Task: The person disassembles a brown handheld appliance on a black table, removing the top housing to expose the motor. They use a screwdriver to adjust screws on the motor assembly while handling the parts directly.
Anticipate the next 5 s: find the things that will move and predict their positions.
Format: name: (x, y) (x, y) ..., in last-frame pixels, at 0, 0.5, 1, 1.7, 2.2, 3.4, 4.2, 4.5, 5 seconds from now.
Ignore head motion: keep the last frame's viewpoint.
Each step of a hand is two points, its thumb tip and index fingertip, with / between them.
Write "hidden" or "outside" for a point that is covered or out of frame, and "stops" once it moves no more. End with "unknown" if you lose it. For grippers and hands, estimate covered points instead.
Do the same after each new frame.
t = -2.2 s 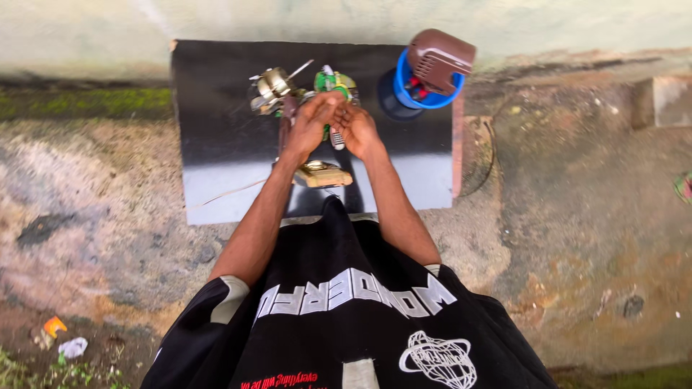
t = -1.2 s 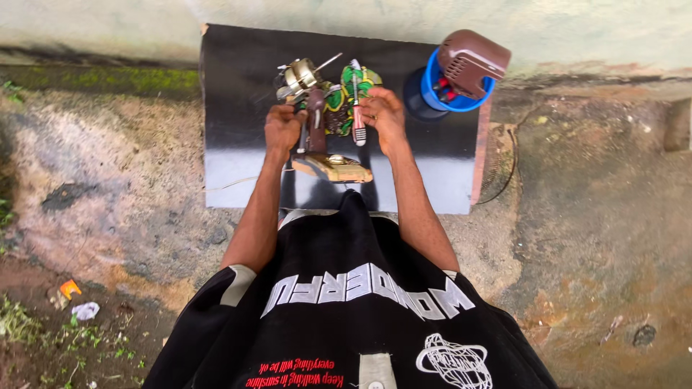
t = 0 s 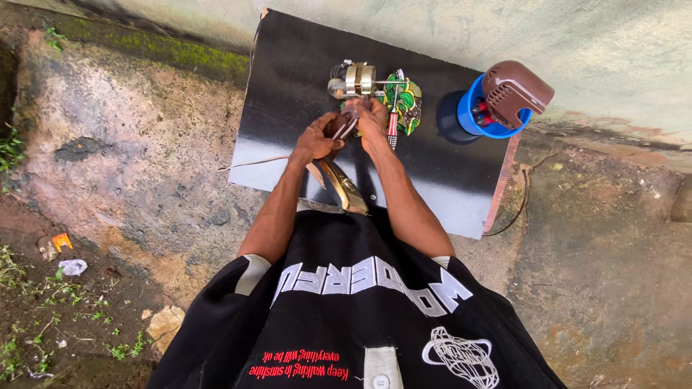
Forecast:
brown fan base with dark back plate: (337, 182) (348, 176) (347, 170) (340, 175) (345, 163) (343, 165) (341, 162) (339, 160) (338, 153)
metal fan motor: (358, 80) (371, 85) (375, 85) (372, 82) (385, 78) (374, 76) stops
left hand: (342, 144)/(339, 117) (348, 145)/(337, 123) (345, 133)/(329, 113) (342, 142)/(330, 125) (339, 127)/(327, 117) (324, 125)/(328, 122) (327, 127)/(327, 121) (330, 129)/(326, 119) (321, 116)/(322, 119)
right hand: (355, 101)/(356, 101) (366, 104)/(366, 102) (368, 105)/(365, 103) (365, 105)/(368, 105) (368, 99)/(366, 96) (357, 113)/(358, 119) (346, 118)/(343, 119) (346, 116)/(343, 116) (334, 115)/(335, 121)

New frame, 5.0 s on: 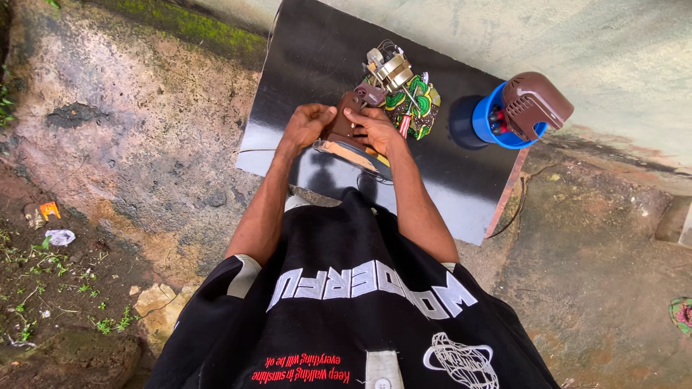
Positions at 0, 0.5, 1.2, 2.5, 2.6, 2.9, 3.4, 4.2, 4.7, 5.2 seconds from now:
brown fan base with dark back plate: (349, 151) (352, 144) (335, 138) (335, 111) (338, 108) (353, 108) (354, 112) (343, 118) (348, 123) (348, 122)
red and white striped screwdriver: (405, 124) (405, 124) (405, 124) (405, 124) (405, 124) (405, 124) (406, 125) (382, 117) (371, 116) (373, 109)
left hand: (334, 110)/(333, 113) (314, 116)/(312, 119) (327, 120)/(306, 94) (338, 87)/(322, 86) (339, 89)/(324, 84) (352, 102)/(335, 78) (354, 111)/(330, 65) (342, 106)/(321, 70) (349, 106)/(324, 72) (350, 107)/(319, 71)
right hand: (347, 111)/(347, 117) (355, 96)/(355, 107) (367, 141)/(371, 127) (357, 140)/(352, 123) (363, 137)/(355, 119) (379, 136)/(368, 116) (394, 136)/(411, 129) (381, 122)/(379, 108) (368, 121)/(369, 110) (368, 116)/(371, 98)

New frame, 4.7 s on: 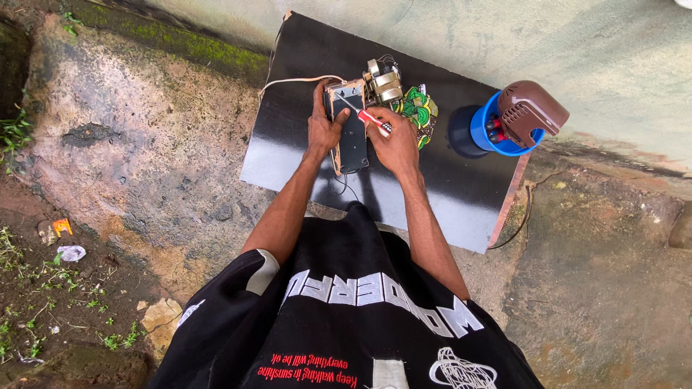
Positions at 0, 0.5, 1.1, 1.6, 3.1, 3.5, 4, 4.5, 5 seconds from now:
red and white striped screwdriver: (370, 119) (372, 111) (372, 108) (373, 111) (370, 106) stops
right hand: (367, 124)/(368, 113) (367, 117)/(369, 100) (373, 104)/(374, 103) (374, 108)/(377, 107) (371, 102)/(384, 105) (362, 108)/(363, 94) (360, 107)/(366, 95) (363, 106)/(370, 97) (363, 107)/(371, 98)

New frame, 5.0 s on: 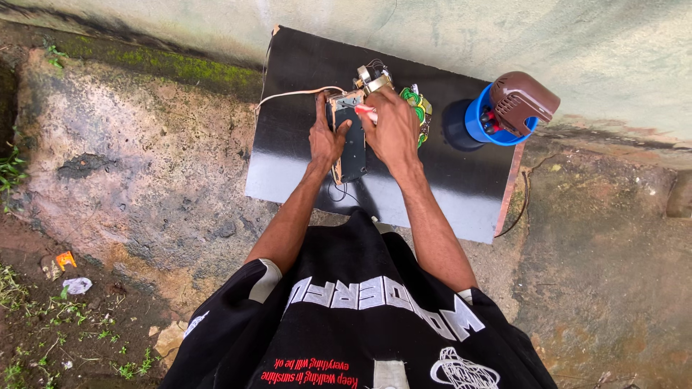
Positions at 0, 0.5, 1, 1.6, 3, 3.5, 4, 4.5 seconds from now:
left hand: (350, 125)/(318, 93) (348, 122)/(318, 89) (348, 123)/(317, 92) (341, 108)/(321, 92) (338, 107)/(318, 94) (340, 108)/(321, 95) (334, 110)/(323, 97) (330, 109)/(329, 101)
right hand: (362, 114)/(369, 105) (361, 116)/(366, 106) (358, 120)/(366, 108) (360, 116)/(367, 108) (355, 118)/(370, 101) (361, 114)/(370, 108) (365, 125)/(368, 111) (360, 129)/(362, 112)

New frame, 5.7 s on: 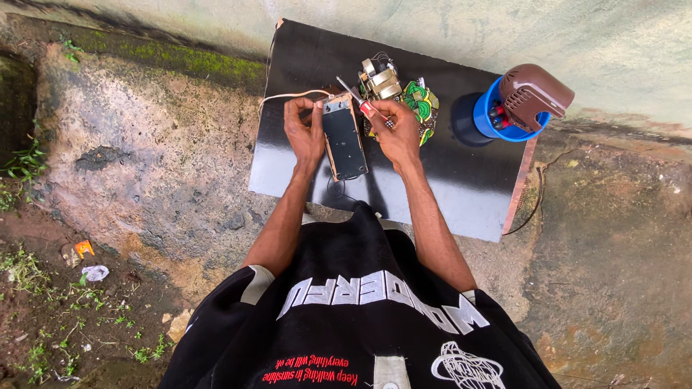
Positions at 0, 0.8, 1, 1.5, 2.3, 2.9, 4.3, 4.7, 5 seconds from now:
red and white striped screwdriver: (371, 111) (400, 114) (408, 110) (451, 134) (489, 153) (381, 123) (370, 130) (370, 115) (364, 115)
small screw: hidden (365, 73) (378, 92) (434, 109) hidden hidden hidden hidden hidden
left hand: (319, 101)/(313, 106) (353, 78)/(368, 53) (373, 81)/(384, 66) (431, 103)/(440, 98) (469, 100)/(471, 100) (337, 96)/(329, 79) (345, 120)/(340, 92) stops
right hand: (368, 112)/(370, 107) (398, 98)/(395, 90) (401, 103)/(401, 93) (457, 121)/(454, 115) (499, 138)/(497, 134) (375, 138)/(379, 115) (370, 141)/(365, 115) (372, 112)/(384, 99) (358, 114)/(373, 118)

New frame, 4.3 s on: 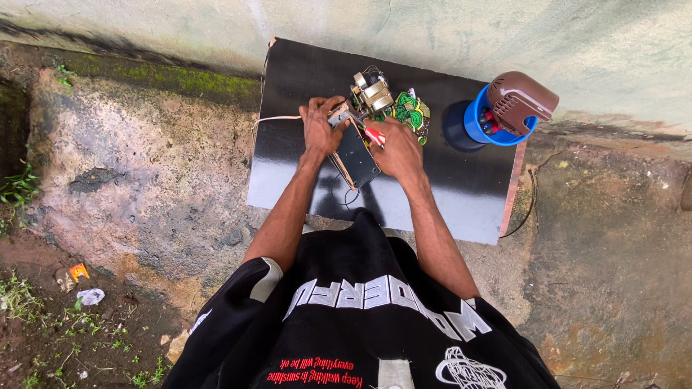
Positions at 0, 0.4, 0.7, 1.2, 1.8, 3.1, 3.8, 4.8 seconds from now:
red and white striped screwdriver: (373, 134) (373, 119) (367, 120) stops
right hand: (373, 145)/(368, 120) (374, 116)/(386, 104) (361, 118)/(376, 122) (357, 126)/(373, 118) (354, 122)/(373, 112) (358, 122)/(376, 108) (361, 121)/(378, 118) (368, 125)/(365, 115)

